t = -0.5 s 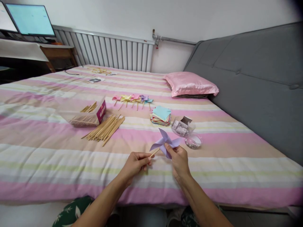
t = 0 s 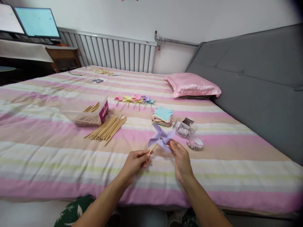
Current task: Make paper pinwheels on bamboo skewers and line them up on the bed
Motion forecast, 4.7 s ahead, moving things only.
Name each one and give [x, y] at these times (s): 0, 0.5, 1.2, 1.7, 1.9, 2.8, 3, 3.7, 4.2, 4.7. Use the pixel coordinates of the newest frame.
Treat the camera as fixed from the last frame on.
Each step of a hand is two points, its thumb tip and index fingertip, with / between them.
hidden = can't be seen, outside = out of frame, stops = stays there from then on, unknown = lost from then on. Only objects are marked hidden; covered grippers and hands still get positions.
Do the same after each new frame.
purple paper pinwheel on a bamboo skewer: [160, 138] [157, 135] [159, 136] [157, 135] [157, 136] [158, 136] [158, 136] [160, 138] [167, 143] [167, 144]
left hand: [153, 154]/[154, 153] [149, 152]/[152, 150] [152, 153]/[153, 152] [151, 152]/[153, 151] [151, 153]/[153, 152] [151, 153]/[153, 152] [151, 153]/[153, 152] [152, 154]/[154, 154] [157, 159]/[159, 157] [157, 160]/[160, 157]
right hand: [171, 142]/[168, 140] [170, 142]/[168, 141] [163, 146]/[162, 146] [158, 152]/[156, 149] [169, 146]/[168, 143] [160, 150]/[155, 144] [173, 144]/[169, 143] [168, 145]/[162, 148] [168, 143]/[169, 142] [167, 143]/[169, 143]

